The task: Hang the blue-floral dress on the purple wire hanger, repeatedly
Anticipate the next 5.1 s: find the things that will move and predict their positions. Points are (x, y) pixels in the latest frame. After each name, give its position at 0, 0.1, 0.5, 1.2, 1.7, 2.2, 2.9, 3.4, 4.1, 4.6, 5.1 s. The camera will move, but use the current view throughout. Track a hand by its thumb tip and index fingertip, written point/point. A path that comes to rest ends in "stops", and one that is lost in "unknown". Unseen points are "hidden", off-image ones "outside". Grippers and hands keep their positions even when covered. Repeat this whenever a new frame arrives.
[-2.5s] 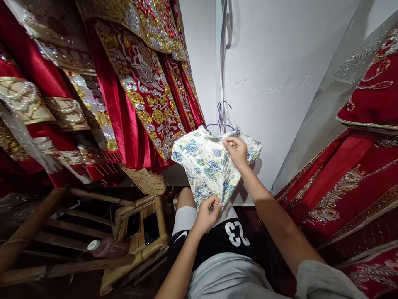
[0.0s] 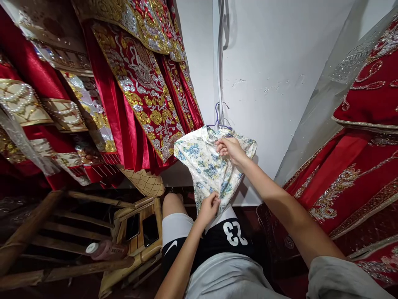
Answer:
blue-floral white dress: (211, 166) (215, 168) (214, 171) (217, 174) (227, 178) (225, 212) (209, 181) (218, 175) (219, 167) (219, 165) (214, 166)
purple wire hanger: (218, 124) (218, 124) (218, 124) (218, 124) (218, 124) (218, 124) (218, 124) (218, 124) (225, 129) (219, 125) (219, 125)
left hand: (221, 198)/(220, 199) (211, 170)/(212, 165) (216, 130)/(219, 132) (192, 177)/(193, 171) (231, 188)/(233, 193) (227, 179)/(239, 185) (185, 177)/(184, 180) (195, 146)/(199, 148) (194, 137)/(200, 138) (201, 142)/(198, 137) (164, 129)/(178, 129)
right hand: (218, 140)/(218, 144) (219, 143)/(218, 148) (219, 144)/(219, 150) (226, 200)/(228, 206) (228, 179)/(222, 184) (225, 200)/(224, 193) (234, 154)/(228, 148) (244, 152)/(244, 156) (257, 142)/(258, 135) (252, 128)/(243, 136) (261, 137)/(251, 139)

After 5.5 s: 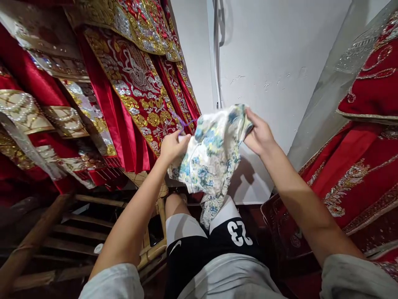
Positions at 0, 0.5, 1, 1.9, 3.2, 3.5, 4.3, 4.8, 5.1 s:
blue-floral white dress: (213, 158) (158, 217) (214, 159) (213, 165) (211, 165) (212, 166) (214, 167) (219, 168) (222, 184)
purple wire hanger: (185, 126) (169, 173) (225, 118) (221, 127) stops
left hand: (187, 134)/(183, 142) (185, 125)/(205, 132) unknown
right hand: (248, 110)/(232, 117) (209, 174)/(207, 138) (242, 142)/(248, 135) (220, 187)/(230, 195) (230, 172)/(231, 176) (232, 132)/(232, 134) (217, 153)/(218, 158) (227, 179)/(228, 187) (238, 176)/(238, 188)

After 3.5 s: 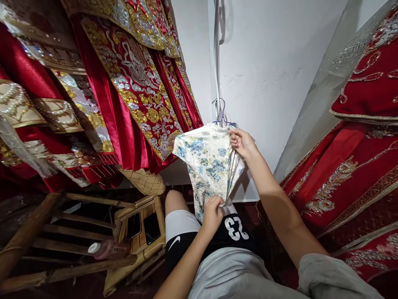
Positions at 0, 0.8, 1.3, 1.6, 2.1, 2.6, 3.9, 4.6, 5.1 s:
blue-floral white dress: (211, 164) (213, 165) (217, 166) (221, 181) (226, 198) (222, 179) (214, 170) (216, 172) (221, 160)
purple wire hanger: (221, 120) (221, 120) (221, 120) (221, 120) (221, 120) (221, 120) (221, 120) (223, 129) (223, 123)
left hand: (217, 208)/(223, 208) (197, 120)/(198, 124) (184, 171)/(185, 167) (198, 170)/(198, 173) (227, 173)/(229, 174) (211, 184)/(203, 190) (184, 151)/(183, 152) (192, 134)/(196, 136) (184, 126)/(181, 129)
right hand: (230, 130)/(231, 133) (216, 151)/(217, 156) (226, 176)/(226, 184) (236, 174)/(236, 185) (227, 176)/(213, 179) (237, 152)/(236, 151) (240, 148)/(247, 154) (246, 154)/(255, 132) (256, 128)/(244, 137)

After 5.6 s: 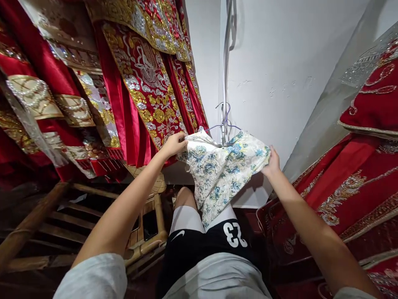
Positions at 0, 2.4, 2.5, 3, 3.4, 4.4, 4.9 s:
blue-floral white dress: (220, 168) (205, 174) (206, 171) (207, 168) (207, 161) (213, 168) (212, 171)
left hand: (189, 142)/(191, 140) (213, 198)/(217, 191) (209, 198)/(212, 189) (193, 188)/(189, 183) (212, 183)/(214, 184) (211, 164)/(214, 160) (206, 120)/(208, 123)
right hand: (270, 140)/(256, 144) (223, 184)/(224, 189) (220, 179)/(224, 188) (219, 183)/(221, 193) (211, 182)/(210, 187) (221, 137)/(220, 142) (218, 146)/(217, 150)

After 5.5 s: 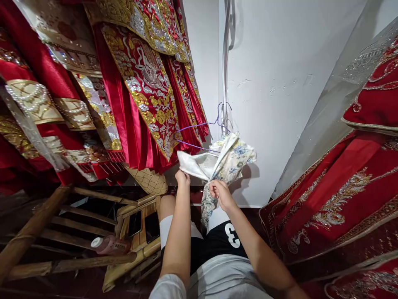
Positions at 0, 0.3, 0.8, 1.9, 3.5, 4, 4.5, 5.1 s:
blue-floral white dress: (218, 166) (219, 177) (228, 199) (215, 174) (221, 173) (231, 164) (225, 162) (203, 176)
purple wire hanger: (210, 133) (210, 133) (210, 133) (210, 133) (227, 134) (223, 125) (220, 128) (179, 138)
left hand: (182, 159)/(185, 162) (188, 175)/(188, 179) (231, 184)/(232, 185) unknown
right hand: (213, 182)/(213, 190) (227, 206)/(229, 214) (236, 183)/(219, 186) (239, 153)/(235, 146) (252, 151)/(253, 137) (262, 135)/(264, 141) (265, 140)/(254, 147) (225, 194)/(222, 190)

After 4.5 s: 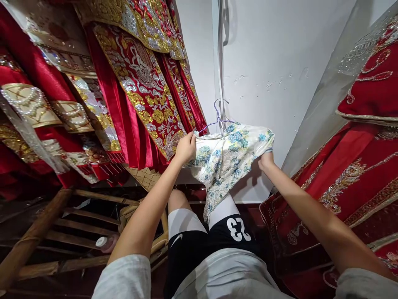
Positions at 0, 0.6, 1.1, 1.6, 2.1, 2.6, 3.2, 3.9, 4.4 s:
blue-floral white dress: (224, 159) (203, 173) (179, 210) (211, 160) (211, 162) (213, 162) (208, 166) (209, 161) (215, 162)
purple wire hanger: (218, 125) (178, 137) (191, 169) (220, 128) stops
left hand: (195, 136)/(197, 141) (184, 129)/(183, 143) (211, 136)/(215, 141) (200, 173)/(197, 166) (207, 190)/(206, 187) (209, 192)/(206, 187) (198, 190)/(194, 187) (222, 184)/(221, 187) (228, 194)/(226, 198)
right hand: (263, 136)/(252, 143) (225, 189)/(221, 186) (223, 170)/(219, 145) (236, 142)/(242, 120) (218, 179)/(220, 173) (220, 178)/(224, 183) (229, 178)/(229, 182) (225, 170)/(227, 174) (231, 127)/(233, 131)

